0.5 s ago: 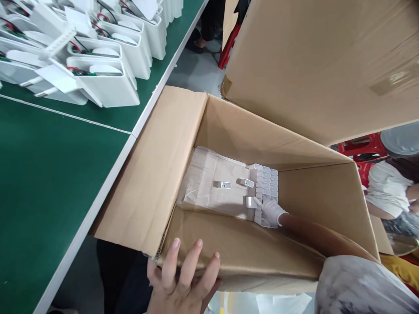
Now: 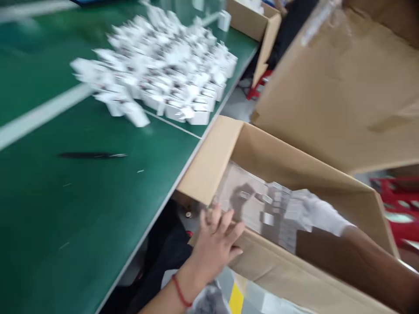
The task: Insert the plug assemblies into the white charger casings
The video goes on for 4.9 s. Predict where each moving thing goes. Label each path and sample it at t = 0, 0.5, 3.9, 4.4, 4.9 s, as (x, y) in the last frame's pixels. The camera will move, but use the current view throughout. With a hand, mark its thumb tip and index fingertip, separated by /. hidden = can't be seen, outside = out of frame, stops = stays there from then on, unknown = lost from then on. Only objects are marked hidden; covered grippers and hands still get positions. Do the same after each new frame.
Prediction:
bunch of white charger casings: (242, 243) outside hidden hidden hidden

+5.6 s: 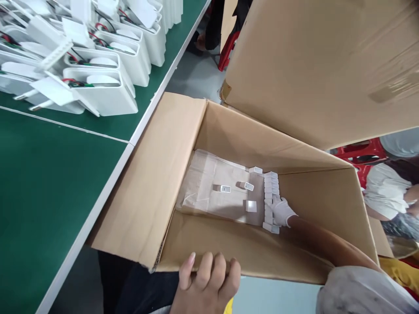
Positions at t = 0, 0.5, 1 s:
left hand: (222, 268)/(231, 262) (231, 283)/(235, 266) unknown

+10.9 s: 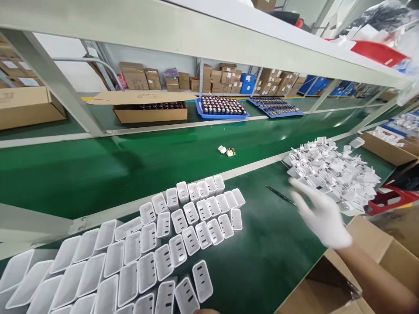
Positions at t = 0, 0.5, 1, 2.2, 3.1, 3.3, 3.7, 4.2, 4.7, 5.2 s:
plug assembly with circuit board: (227, 151) (232, 147) hidden (275, 278) (257, 267) (257, 265) (254, 266) (253, 265) (246, 262) (246, 267)
white charger casing: (236, 219) (236, 219) (235, 219) (245, 269) (248, 278) (250, 278) (251, 281) (252, 278) stops
right hand: (295, 195)/(290, 184) (236, 157)/(230, 143) unknown

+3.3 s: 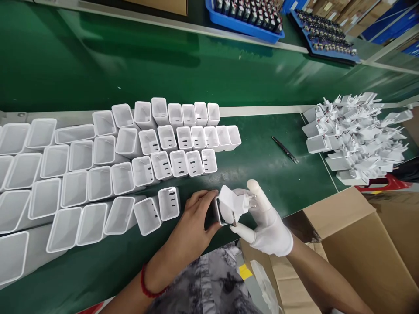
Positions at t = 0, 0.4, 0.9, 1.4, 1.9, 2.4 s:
plug assembly with circuit board: (232, 204) (229, 204) (228, 203) (222, 200) (219, 203) (237, 200)
white charger casing: (223, 212) (223, 215) (224, 213) (226, 214) (226, 212) (247, 199)
left hand: (215, 220)/(218, 194) (214, 221)/(219, 194) (215, 221)/(219, 194) (214, 220)/(220, 197) (219, 226)/(221, 197) (211, 244)/(210, 216)
right hand: (236, 227)/(253, 181) (235, 225)/(249, 183) (235, 226)/(245, 184) (230, 226)/(240, 184) (226, 218)/(225, 210) (256, 203)/(262, 194)

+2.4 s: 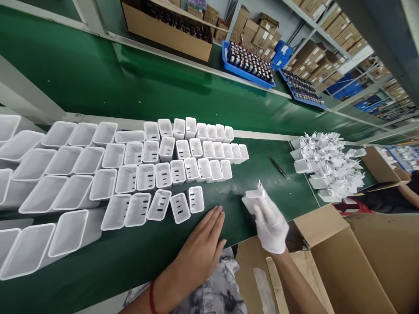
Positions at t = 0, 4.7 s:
plug assembly with circuit board: (255, 194) (290, 105)
white charger casing: (253, 204) (289, 110)
left hand: (226, 240)/(226, 214) (204, 224)/(219, 217)
right hand: (260, 208)/(268, 196) (247, 144)/(245, 137)

